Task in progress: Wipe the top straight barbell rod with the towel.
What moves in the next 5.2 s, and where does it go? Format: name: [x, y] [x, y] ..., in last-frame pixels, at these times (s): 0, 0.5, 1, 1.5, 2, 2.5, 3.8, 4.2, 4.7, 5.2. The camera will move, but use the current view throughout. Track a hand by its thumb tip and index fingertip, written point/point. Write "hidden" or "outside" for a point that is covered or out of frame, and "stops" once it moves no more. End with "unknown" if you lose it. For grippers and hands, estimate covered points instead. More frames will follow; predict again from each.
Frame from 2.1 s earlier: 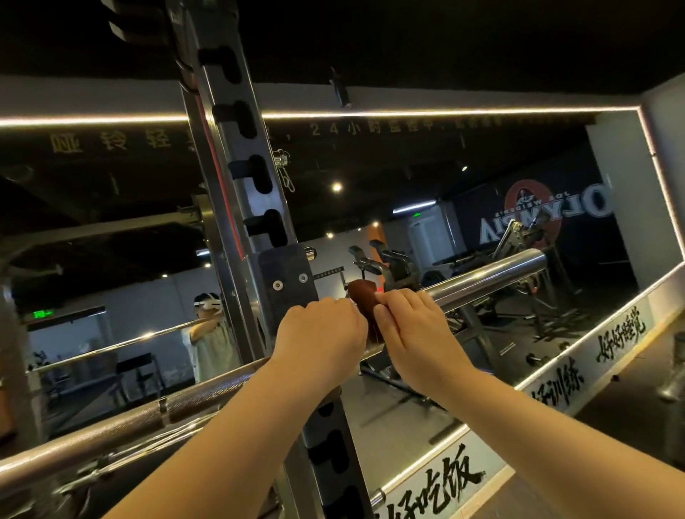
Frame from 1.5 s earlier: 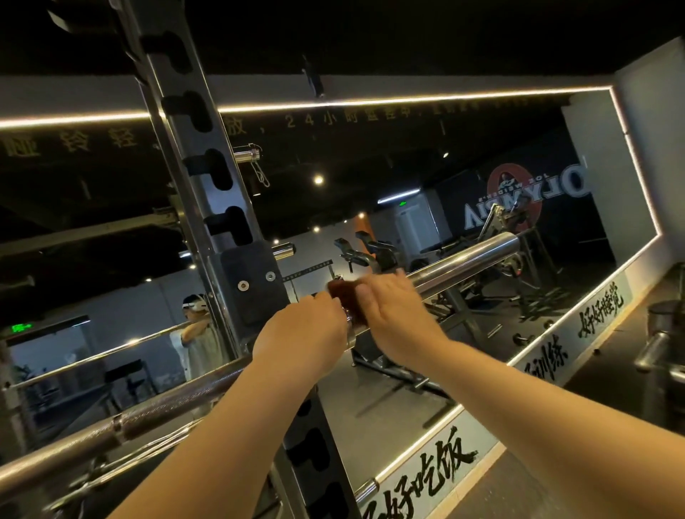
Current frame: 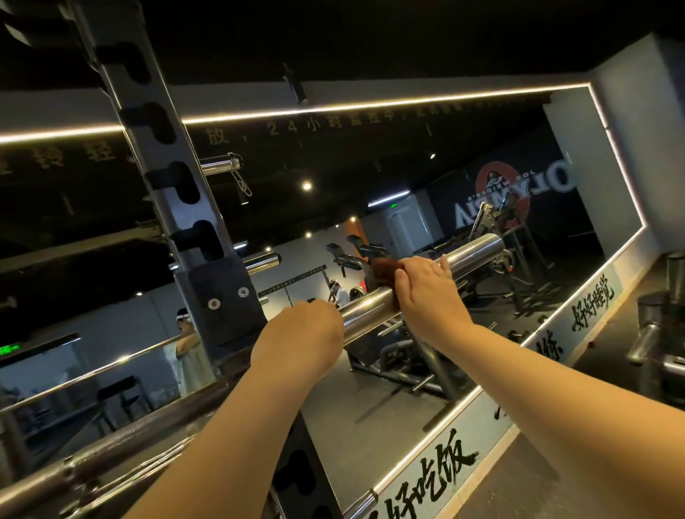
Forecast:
small reddish-orange towel: [386, 272] [397, 268] [393, 271] [382, 276] [408, 265] [403, 269] [459, 240] [475, 233] [386, 282] [461, 244]
right hand: [399, 270]/[393, 276] [410, 270]/[404, 273] [406, 272]/[400, 273] [397, 279]/[385, 265] [423, 274]/[413, 262] [416, 271]/[405, 264] [460, 235]/[460, 242] [482, 244]/[472, 241] [383, 277]/[383, 280] [460, 239]/[457, 248]

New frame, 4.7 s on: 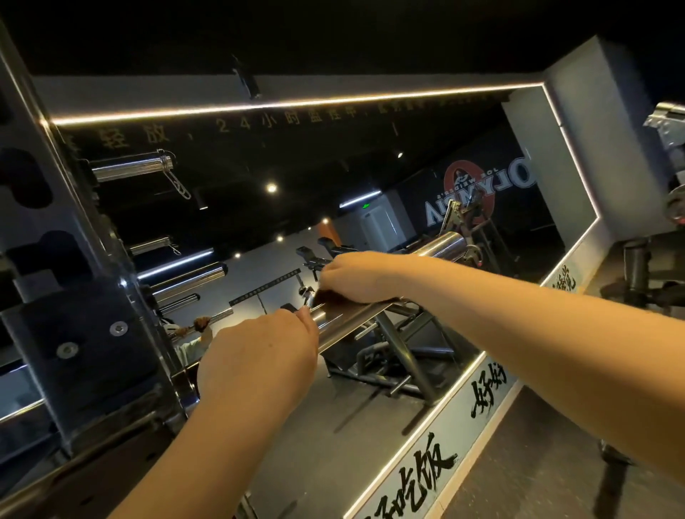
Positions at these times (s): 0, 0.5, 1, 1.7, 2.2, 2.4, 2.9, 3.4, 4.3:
small reddish-orange towel: [330, 296] [418, 245] [425, 255] [341, 273] [273, 322] [242, 331] [161, 362] [85, 416] hidden
left hand: [286, 327]/[298, 281] [293, 319]/[293, 306] [281, 332]/[285, 290] [297, 327]/[288, 313] [220, 379]/[217, 351] [170, 404]/[158, 386] [130, 409]/[138, 421] outside outside
right hand: [324, 291]/[327, 294] [416, 240]/[414, 250] [396, 270]/[428, 255] [343, 289]/[350, 262] [289, 334]/[285, 315] [255, 325]/[249, 334] [172, 356]/[176, 353] [78, 397]/[111, 409] outside

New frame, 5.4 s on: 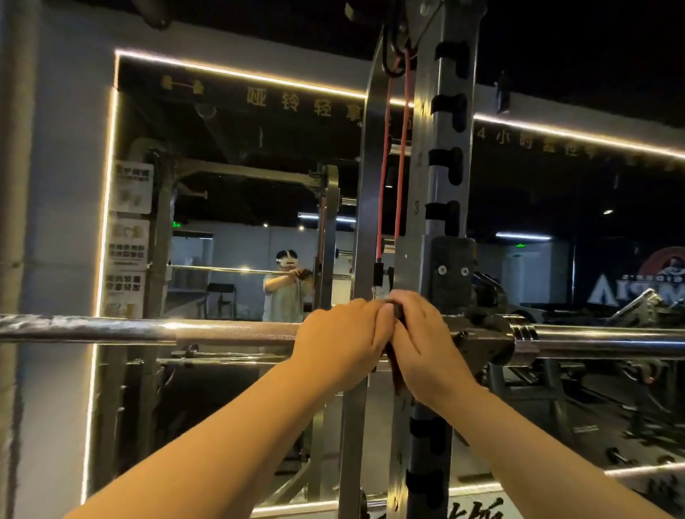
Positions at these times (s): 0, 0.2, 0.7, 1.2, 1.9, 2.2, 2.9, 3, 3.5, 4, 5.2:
small reddish-orange towel: [394, 348] [401, 345] [308, 314] [302, 312] [238, 311] [254, 322] [233, 319] [228, 382] [233, 319] [272, 319] [171, 317]
left hand: [392, 311]/[384, 309] [381, 318]/[373, 318] [390, 315]/[367, 325] [384, 312]/[364, 327] [323, 314]/[306, 330] [245, 319]/[241, 318] [224, 316]/[223, 324] [246, 294]/[229, 324] [221, 315]/[218, 321] [263, 321]/[261, 315] [148, 312]/[158, 317]
right hand: [389, 316]/[380, 305] [408, 308]/[388, 303] [391, 320]/[387, 309] [395, 314]/[383, 313] [342, 305]/[337, 309] [343, 304]/[340, 318] [307, 304]/[312, 328] [307, 305]/[314, 323] [333, 304]/[345, 336] [337, 304]/[345, 338] [218, 301]/[246, 333]

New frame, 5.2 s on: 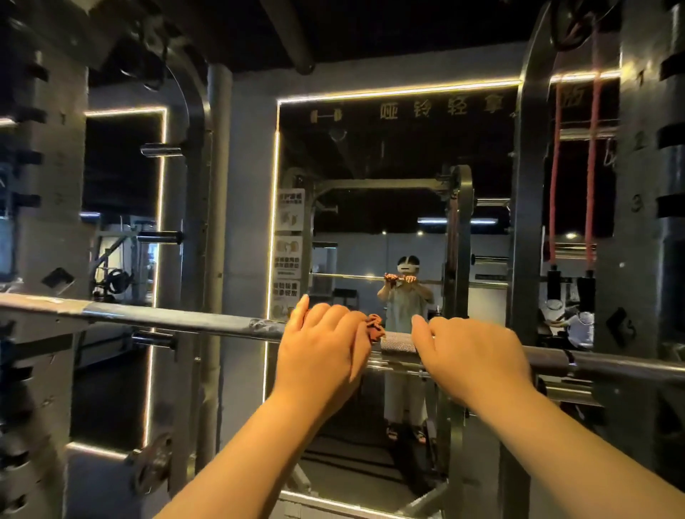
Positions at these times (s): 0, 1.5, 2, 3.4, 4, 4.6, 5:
small reddish-orange towel: [371, 327] [342, 321] [307, 319] [317, 326] [304, 318] [313, 318] [304, 323]
left hand: [357, 323]/[358, 326] [333, 321]/[331, 325] [300, 313]/[296, 329] [302, 319]/[301, 318] [291, 310]/[291, 323] [301, 308]/[300, 323] [293, 324]/[296, 315]
right hand: [416, 315]/[438, 348] [399, 335]/[387, 297] [396, 330]/[397, 324] [431, 348]/[423, 326] [423, 322]/[419, 326] [432, 324]/[418, 332] [388, 314]/[391, 322]

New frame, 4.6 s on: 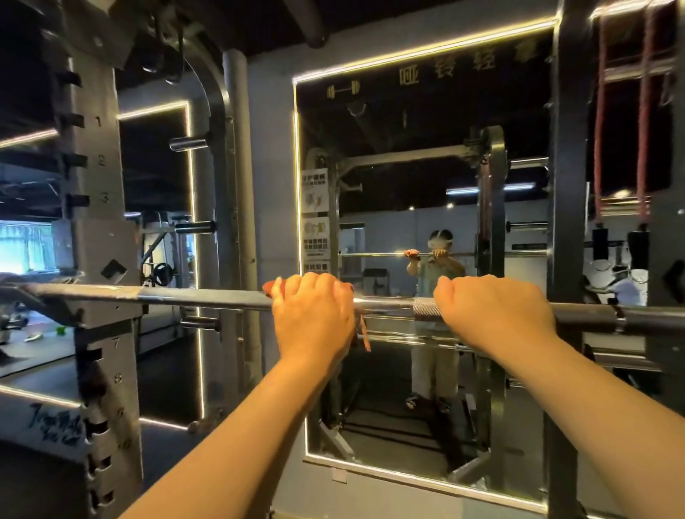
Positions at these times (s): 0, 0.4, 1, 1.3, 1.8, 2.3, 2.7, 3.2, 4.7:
small reddish-orange towel: [345, 289] [337, 294] [268, 288] [330, 291] [253, 283] [314, 316] [272, 284] [277, 286] [187, 288]
left hand: [332, 280]/[332, 295] [326, 296]/[328, 288] [260, 286]/[262, 294] [323, 289]/[327, 296] [310, 285]/[316, 296] [299, 270]/[302, 292] [259, 294]/[265, 289] [268, 288]/[279, 288] [171, 278]/[187, 291]
right hand: [465, 286]/[452, 297] [419, 280]/[423, 288] [370, 293]/[364, 273] [353, 283]/[372, 298] [354, 283]/[364, 280] [358, 279]/[371, 296] [353, 281]/[368, 292] [353, 287]/[368, 299] [257, 281]/[269, 291]

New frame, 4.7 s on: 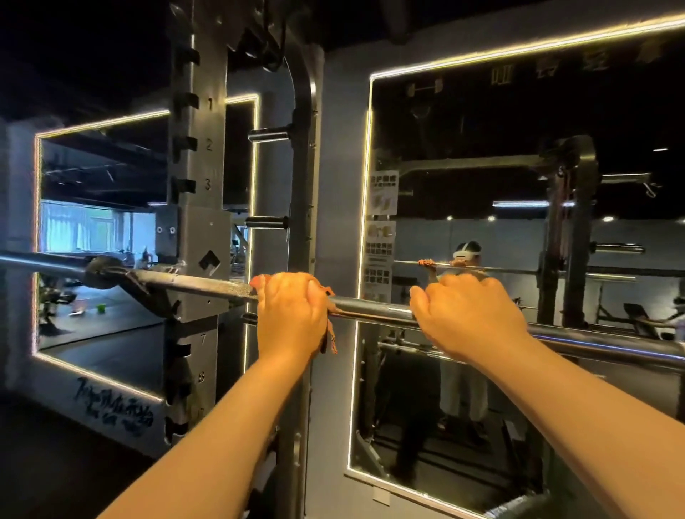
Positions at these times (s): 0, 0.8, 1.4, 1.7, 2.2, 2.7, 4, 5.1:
small reddish-orange towel: [323, 293] [296, 284] [263, 283] [314, 292] [362, 301] [303, 281] [286, 288] [315, 289]
left hand: [311, 280]/[319, 296] [357, 292]/[360, 302] [316, 291]/[324, 294] [306, 288]/[313, 290] [353, 303]/[358, 294] [359, 297]/[365, 297] [278, 286]/[286, 285] [350, 323]/[354, 295]
right hand: [421, 295]/[437, 309] [420, 296]/[434, 301] [387, 308]/[388, 284] [387, 310]/[388, 292] [391, 318]/[388, 282] [387, 307]/[390, 292] [386, 306]/[387, 293] [376, 293]/[391, 299]

